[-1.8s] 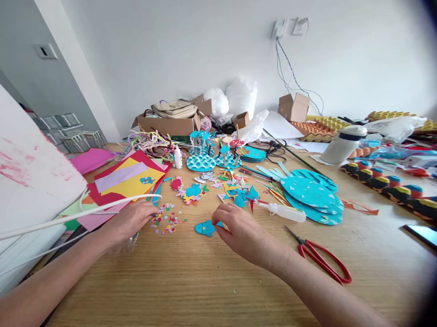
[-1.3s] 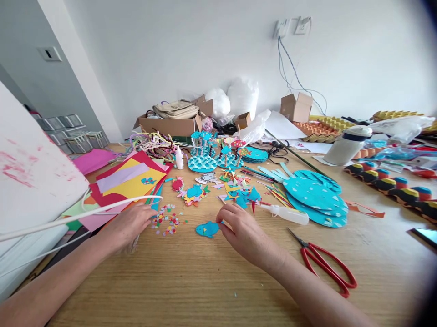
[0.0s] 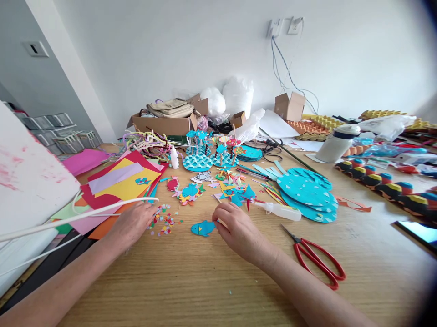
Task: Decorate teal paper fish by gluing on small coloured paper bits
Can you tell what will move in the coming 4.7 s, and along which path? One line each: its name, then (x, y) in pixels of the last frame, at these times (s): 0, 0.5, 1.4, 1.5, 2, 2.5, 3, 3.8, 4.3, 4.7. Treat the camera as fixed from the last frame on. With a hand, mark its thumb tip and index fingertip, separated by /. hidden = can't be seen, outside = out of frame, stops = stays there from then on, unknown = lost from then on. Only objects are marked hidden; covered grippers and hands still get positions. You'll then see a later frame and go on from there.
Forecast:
left hand: (153, 214)/(155, 219) (153, 213)/(153, 219) (156, 216)/(158, 220) (152, 217)/(163, 216) (151, 206)/(162, 193) (155, 205)/(164, 208) (158, 205)/(158, 209) (155, 203)/(157, 207) (160, 205)/(157, 210) (162, 207)/(165, 210)

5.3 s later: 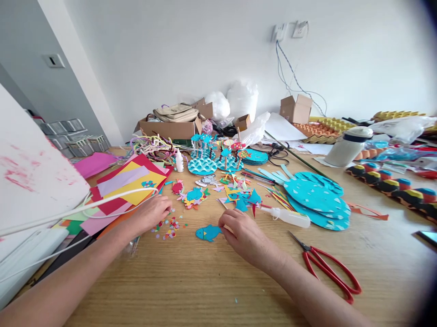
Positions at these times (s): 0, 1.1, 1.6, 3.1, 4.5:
left hand: (167, 208)/(169, 215) (164, 212)/(163, 217) (154, 219)/(158, 226) (165, 219)/(163, 223) (169, 220)/(168, 227)
right hand: (224, 226)/(220, 231) (223, 227)/(219, 232) (223, 228)/(218, 232) (218, 235)/(210, 238) (190, 220)/(188, 222)

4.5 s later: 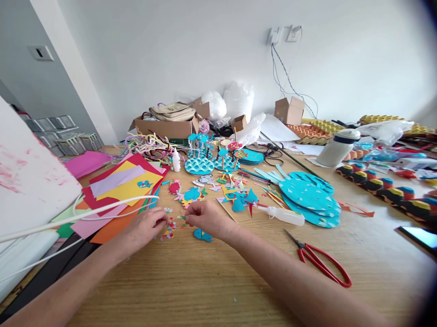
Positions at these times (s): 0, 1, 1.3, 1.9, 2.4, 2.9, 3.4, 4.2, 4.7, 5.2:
tiny green paper bit: (168, 219) (203, 213) (203, 213) (205, 215) (205, 217) (205, 218) (204, 223) (203, 228) stops
left hand: (166, 221)/(165, 228) (202, 212)/(202, 218) (206, 211)/(203, 214) (205, 213)/(204, 216) (202, 217)/(205, 220) (204, 218)/(205, 221) (190, 233)/(196, 242) (190, 235)/(200, 239) stops
right hand: (188, 220)/(186, 223) (212, 215)/(208, 220) (211, 214)/(205, 212) (208, 214)/(207, 219) (209, 219)/(206, 220) (209, 219)/(207, 221) (208, 223)/(207, 227) (206, 227)/(205, 230) stops

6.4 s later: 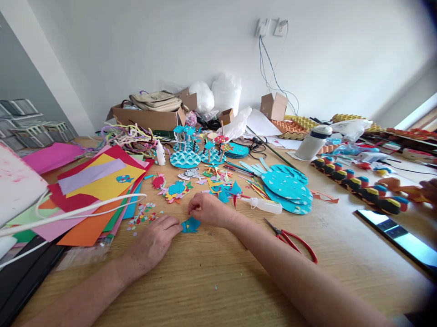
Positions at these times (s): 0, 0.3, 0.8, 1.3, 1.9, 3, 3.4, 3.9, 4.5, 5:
left hand: (172, 229)/(183, 232) (172, 229)/(185, 231) (172, 229)/(184, 231) (173, 230)/(184, 232) (151, 207)/(158, 210) (143, 207)/(150, 210) (143, 210)/(149, 211) (146, 208)/(150, 211) (159, 210)/(164, 211) (158, 209)/(160, 213)
right hand: (193, 213)/(189, 215) (191, 219)/(187, 222) (191, 220)/(186, 222) (191, 218)/(188, 221) (203, 209)/(198, 212) (201, 216)/(195, 221) stops

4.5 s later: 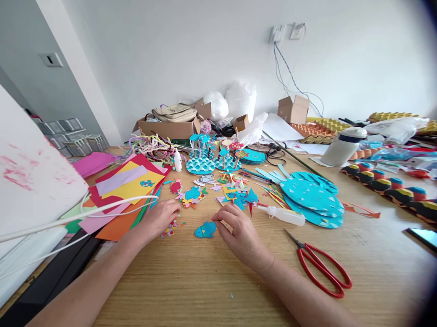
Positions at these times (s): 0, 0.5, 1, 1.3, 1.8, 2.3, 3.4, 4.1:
tiny orange paper bit: hidden hidden hidden (176, 215) (175, 211) (177, 202) (180, 204) (180, 206)
left hand: (176, 213)/(181, 215) (175, 213)/(177, 216) (176, 214)/(179, 218) (174, 211)/(176, 215) (174, 211)/(176, 212) (173, 208)/(178, 205) (177, 209)/(182, 209) (178, 209)/(180, 214)
right hand: (218, 220)/(212, 223) (216, 221)/(212, 225) (216, 222)/(212, 225) (217, 222)/(212, 225) (206, 223)/(198, 225) (180, 211)/(177, 212) (185, 208)/(184, 214) (185, 211)/(183, 215)

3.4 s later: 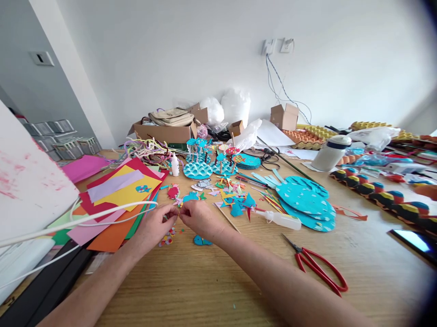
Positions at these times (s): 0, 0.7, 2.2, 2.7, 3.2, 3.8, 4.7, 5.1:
tiny orange paper bit: (179, 211) (180, 213) (187, 216) (190, 220) (205, 225) (202, 225) (204, 226) (205, 229)
left hand: (177, 216)/(181, 215) (178, 216)/(180, 220) (187, 222)/(189, 225) (191, 224)/(191, 229) (193, 233)/(198, 238) (199, 228)/(201, 230) (203, 229)/(203, 234) (202, 232)/(204, 237)
right hand: (184, 215)/(183, 221) (184, 218)/(183, 222) (190, 218)/(191, 220) (195, 223)/(194, 228) (210, 226)/(206, 230) (205, 224)/(204, 226) (209, 224)/(208, 227) (210, 228)/(207, 233)

